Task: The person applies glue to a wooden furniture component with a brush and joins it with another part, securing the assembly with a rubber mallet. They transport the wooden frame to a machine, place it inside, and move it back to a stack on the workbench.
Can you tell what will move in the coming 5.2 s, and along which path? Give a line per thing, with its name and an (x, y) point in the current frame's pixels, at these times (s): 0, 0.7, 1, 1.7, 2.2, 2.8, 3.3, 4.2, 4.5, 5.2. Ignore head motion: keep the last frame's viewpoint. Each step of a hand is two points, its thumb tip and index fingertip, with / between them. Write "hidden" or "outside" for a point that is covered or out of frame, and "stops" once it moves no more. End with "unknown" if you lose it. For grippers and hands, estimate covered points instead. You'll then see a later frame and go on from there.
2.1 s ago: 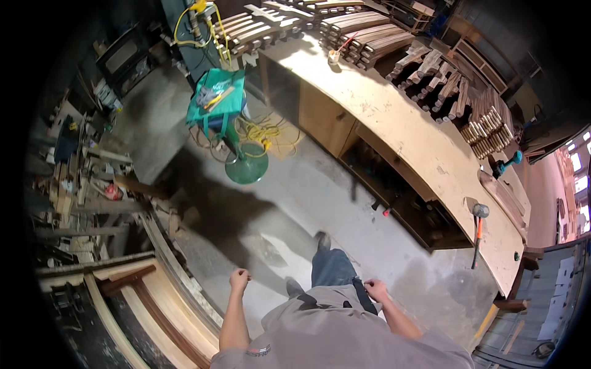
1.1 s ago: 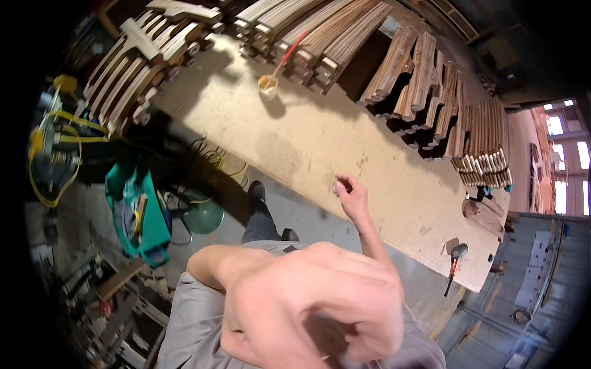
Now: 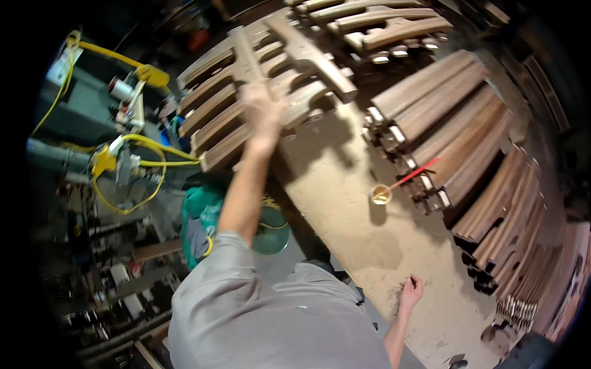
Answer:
shaped wooden leg with mortise: (248, 63) (204, 77) (281, 119) (443, 253) (358, 287) (378, 265) (391, 274) (392, 281) (396, 284) (393, 280)
shaped wooden leg with mortise: (515, 208) (513, 195) (508, 201) (502, 276) (411, 266) (393, 267) (408, 277) stops
left hand: (279, 87)/(265, 82) (226, 110)/(227, 111) (325, 217)/(330, 164) (435, 313)/(438, 294) (375, 318)/(365, 298) (388, 300)/(381, 281) (399, 289)/(414, 267) (396, 283)/(413, 269) (397, 283)/(413, 271) (393, 296)/(401, 273)
right hand: (408, 278)/(410, 274) (493, 231)/(501, 236) (491, 227)/(492, 225) (459, 325)/(468, 317) (414, 322)/(424, 307) (407, 305)/(420, 285) (421, 302)/(437, 287) (422, 308)/(434, 295) (414, 300)/(421, 292) (434, 315)/(440, 310)

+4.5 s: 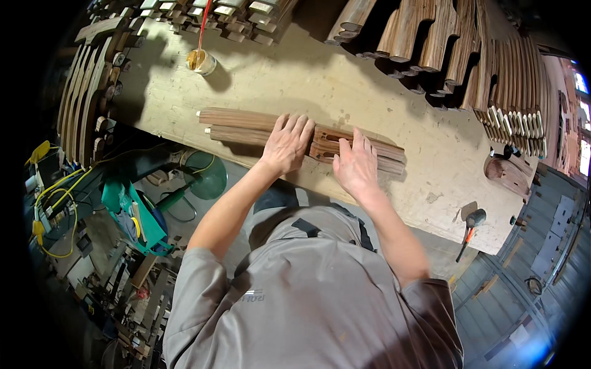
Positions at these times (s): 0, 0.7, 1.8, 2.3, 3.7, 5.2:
shaped wooden leg with mortise: (309, 148) (307, 145) (297, 130) (295, 131) (286, 128) (288, 129)
shaped wooden leg with mortise: (309, 130) (309, 127) (294, 111) (288, 115) stops
red-handled glue brush: (203, 23) (203, 23) (203, 23) (202, 25) (377, 117) (343, 125)
left hand: (302, 144)/(311, 119) (305, 162)/(302, 130) (295, 128)/(298, 106) (319, 128)/(320, 113) (289, 129)/(293, 106) (288, 122)/(295, 104)
right hand: (339, 157)/(344, 143) (375, 169)/(378, 157) (393, 205)/(395, 198) (208, 34)/(217, 36) (388, 116)/(384, 121) (339, 119)/(338, 116)

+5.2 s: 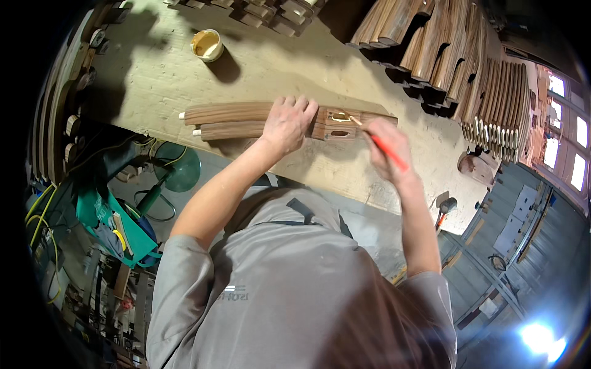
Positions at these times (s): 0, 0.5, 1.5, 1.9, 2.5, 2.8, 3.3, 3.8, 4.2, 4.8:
shaped wooden leg with mortise: (300, 130) (227, 122) (216, 119) (217, 117) (215, 114) (215, 116) (220, 122) (213, 119) (329, 133) (381, 98)
shaped wooden leg with mortise: (297, 113) (222, 101) (210, 100) (211, 98) (208, 97) (209, 98) (212, 104) (213, 103) (337, 119) (386, 85)
red-handled glue brush: (379, 143) (317, 56) (296, 59) (305, 111) (269, 116) (275, 110) (291, 42) (253, 25) stops
left hand: (299, 122)/(309, 105) (226, 118)/(233, 89) (214, 118)/(216, 94) (215, 125)/(218, 87) (215, 114)/(218, 88) (216, 116)/(219, 88) (215, 118)/(218, 95) (216, 120)/(219, 89) (325, 128)/(335, 110) (382, 106)/(387, 83)
right hand: (367, 132)/(367, 129) (304, 51)/(299, 52) (300, 49)/(296, 57) (294, 107)/(295, 108) (255, 121)/(246, 118) (258, 122)/(253, 118) (268, 46)/(267, 49) (308, 92)/(310, 85) (390, 166)/(392, 163) (398, 181)/(399, 176)

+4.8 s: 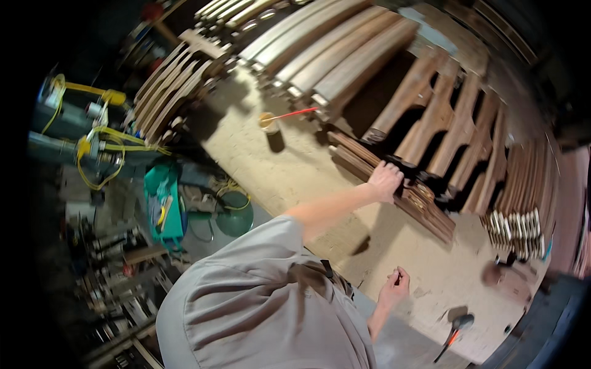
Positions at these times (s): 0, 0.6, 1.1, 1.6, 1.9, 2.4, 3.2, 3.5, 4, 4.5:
shaped wooden leg with mortise: (397, 179) (386, 169) stops
red-handled glue brush: (289, 114) (289, 114) (289, 114) (284, 120) (282, 121) (301, 133) (333, 180) (308, 178) (306, 176) (326, 202)
long curved wooden rail with tenons: (291, 25) (291, 25) (287, 33) (275, 51) (262, 59) (275, 49) (316, 87) (327, 103) (327, 107) (333, 101)
left hand: (392, 199)/(398, 178) (300, 151)/(300, 148) (253, 71)/(250, 50) (249, 74)/(244, 62) (231, 89)/(227, 78) (245, 72)/(241, 74) (299, 119)/(289, 113) (306, 119)/(311, 122) (300, 114)/(318, 122) (312, 129)/(300, 99)
right hand: (397, 273)/(399, 269) (374, 235)/(373, 231) (303, 172)/(311, 166) (278, 120)/(280, 121) (276, 122)/(277, 124) (306, 129)/(303, 135) (342, 175)/(340, 179) (304, 169)/(308, 173) (301, 169)/(305, 172) (329, 194)/(329, 198)

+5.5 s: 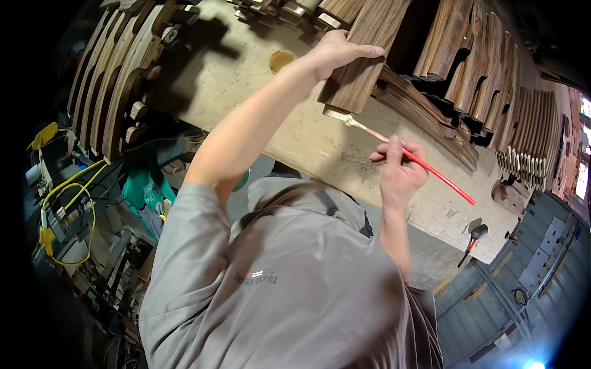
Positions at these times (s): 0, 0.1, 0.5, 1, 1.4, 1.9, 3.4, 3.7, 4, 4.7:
red-handled glue brush: (407, 154) (426, 168) (464, 174) (474, 142) (476, 58) (448, 38) (442, 36) (395, 57) (319, 49) (335, 44)
long curved wooden rail with tenons: (374, 37) (371, 37) (299, 88) (309, 102) (328, 76) (332, 73) (319, 74) (243, 109) (190, 164) (506, 72)
left hand: (381, 57)/(361, 47) (377, 57)/(357, 46) (277, 142)/(270, 125) (285, 160)/(273, 144) (317, 122)/(292, 85) (327, 112)/(304, 71) (308, 102)/(306, 92) (242, 157)/(243, 138) (202, 200)/(202, 178) (498, 206)/(457, 21)
right hand: (394, 139)/(395, 145) (415, 152)/(414, 159) (463, 163)/(457, 169) (478, 131)/(472, 132) (463, 43)/(459, 43) (429, 26)/(428, 29) (433, 29)/(431, 31) (382, 52)/(381, 53) (302, 62)/(304, 64) (404, 218)/(439, 133)

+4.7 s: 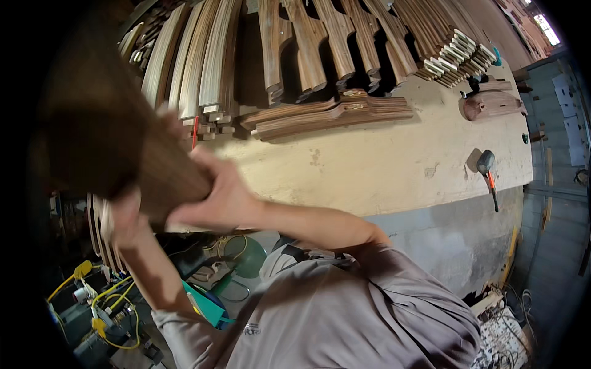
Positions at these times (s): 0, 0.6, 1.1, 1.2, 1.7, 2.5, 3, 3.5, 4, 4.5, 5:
shaped wooden leg with mortise: (334, 121) (334, 121) (334, 121) (334, 121) (334, 121) (334, 122) (341, 145) stops
shaped wooden leg with mortise: (328, 106) (328, 106) (328, 106) (328, 106) (328, 106) (328, 106) (330, 111) (327, 127) stops
long curved wooden rail with tenons: (125, 138) (502, 68) (442, 96) (426, 112) (395, 145) (509, 117) (492, 84) (473, 81) (444, 61) (442, 59) hidden
left hand: (121, 192)/(131, 128) (380, 146)/(388, 136) (423, 185)/(417, 152) (401, 144)/(402, 131) (342, 117)/(353, 110) (327, 132)/(325, 114) (331, 123)/(325, 109) (322, 132)/(319, 117) (335, 129)/(331, 112) (335, 131)/(332, 114) (339, 131)/(335, 116)
right hand: (175, 219)/(180, 161) (485, 105)/(487, 91) (501, 120)/(480, 86) (475, 136)/(459, 101) (404, 224)/(411, 192) (499, 125)/(516, 105) (503, 88)/(511, 73) (487, 84)/(489, 63) (441, 68)/(449, 48) (446, 68)/(451, 46) unknown

